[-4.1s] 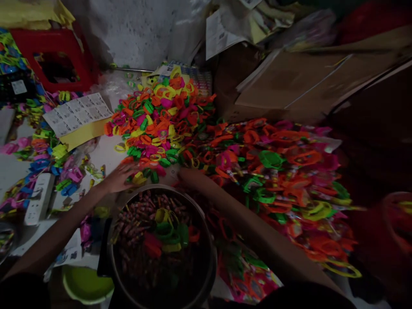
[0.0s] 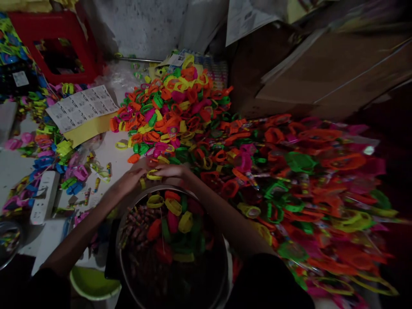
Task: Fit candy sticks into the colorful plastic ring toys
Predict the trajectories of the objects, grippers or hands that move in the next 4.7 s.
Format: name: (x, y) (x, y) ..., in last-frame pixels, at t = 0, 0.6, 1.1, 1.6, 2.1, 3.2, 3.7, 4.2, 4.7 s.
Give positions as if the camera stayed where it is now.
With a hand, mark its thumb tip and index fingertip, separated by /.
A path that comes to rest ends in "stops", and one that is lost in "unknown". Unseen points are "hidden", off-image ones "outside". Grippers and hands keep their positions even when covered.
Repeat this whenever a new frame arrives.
yellow plastic ring toy: (154, 175) (186, 211) (204, 302) outside outside outside outside outside outside
left hand: (142, 179)/(148, 175) (157, 199)/(162, 191) (202, 306)/(194, 285) outside outside outside outside outside outside

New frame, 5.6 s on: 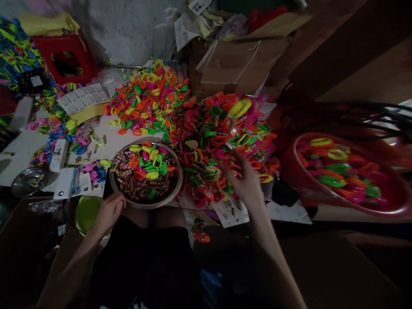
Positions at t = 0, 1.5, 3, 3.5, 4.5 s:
yellow plastic ring toy: (239, 108) (243, 128) stops
bunch of wrapped candy sticks: hidden (146, 193) (144, 191) (145, 200) (154, 185)
left hand: (123, 201)/(126, 207) (130, 209)/(132, 216) (132, 212)/(135, 217) (137, 199)/(139, 194) (150, 197)/(148, 188)
right hand: (219, 167)/(223, 154) (149, 197)/(144, 199) (146, 198)/(141, 197) (146, 206)/(143, 204) (148, 185)/(147, 188)

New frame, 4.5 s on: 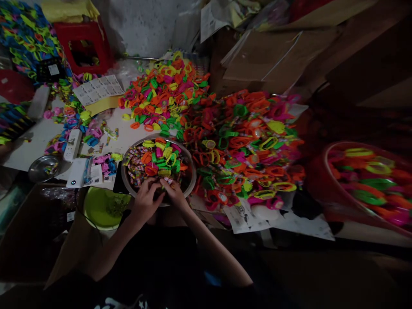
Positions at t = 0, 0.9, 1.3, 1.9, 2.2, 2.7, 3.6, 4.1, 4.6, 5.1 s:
bunch of wrapped candy sticks: (166, 182) (157, 197) (157, 180) (141, 181) (139, 178) (140, 185) (142, 182) (131, 178) (143, 181) (179, 186)
left hand: (162, 193)/(160, 184) (162, 203)/(164, 185) (139, 189)/(133, 173) (129, 181)/(130, 176) (129, 181)/(131, 177) (129, 182)/(131, 177) (126, 180)/(130, 177) (116, 177)/(125, 175) (126, 178)/(128, 175) (151, 178)/(152, 171)
right hand: (160, 181)/(159, 184) (148, 193)/(147, 190) (150, 182)/(150, 177) (143, 183)/(138, 181) (141, 183)/(139, 181) (144, 188)/(138, 185) (145, 185)/(141, 178) (133, 178)/(133, 172) (140, 188)/(140, 183) (171, 191)/(171, 183)

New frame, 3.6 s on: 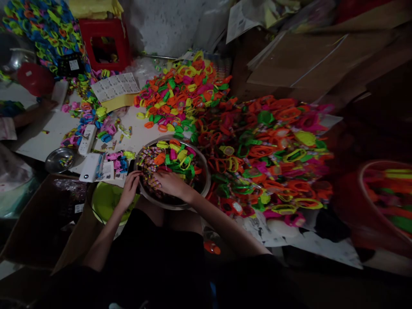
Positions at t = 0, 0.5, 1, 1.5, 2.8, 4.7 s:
bunch of wrapped candy sticks: (154, 181) (143, 176) (156, 181) (194, 190) (201, 205) (195, 219)
orange plastic ring toy: hidden hidden (163, 172) (164, 174) (176, 195) (174, 212)
left hand: (138, 178)/(142, 176) (129, 174)/(138, 172) (140, 176)/(141, 173) (163, 179)/(165, 172) (183, 204)/(181, 188) (185, 218)/(176, 216)
right hand: (157, 185)/(153, 177) (145, 177)/(146, 170) (152, 188)/(152, 182) (186, 194)/(184, 185) (200, 207)/(192, 195) (194, 225)/(187, 216)

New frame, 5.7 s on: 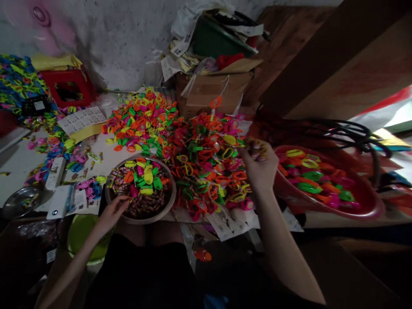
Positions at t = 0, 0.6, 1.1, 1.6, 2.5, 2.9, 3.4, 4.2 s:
bunch of wrapped candy sticks: (257, 150) (181, 201) (166, 207) (164, 210) (164, 216) (163, 219) (162, 219) (164, 229)
pink plastic ring toy: (134, 191) (134, 191) (137, 207) (139, 206) (148, 211) (151, 216) (145, 220) (147, 228)
left hand: (129, 202)/(130, 199) (136, 196)/(134, 186) (140, 203)/(138, 200) (141, 205)/(137, 202) (152, 213)/(153, 203) (149, 219)/(156, 211) (147, 219)/(150, 212) (150, 228)/(150, 228)
right hand: (236, 149)/(241, 145) (176, 203)/(174, 196) (164, 211)/(160, 205) (163, 215)/(158, 207) (163, 219)/(158, 211) (162, 223)/(159, 218) (163, 226)/(158, 220) (160, 237)/(156, 228)

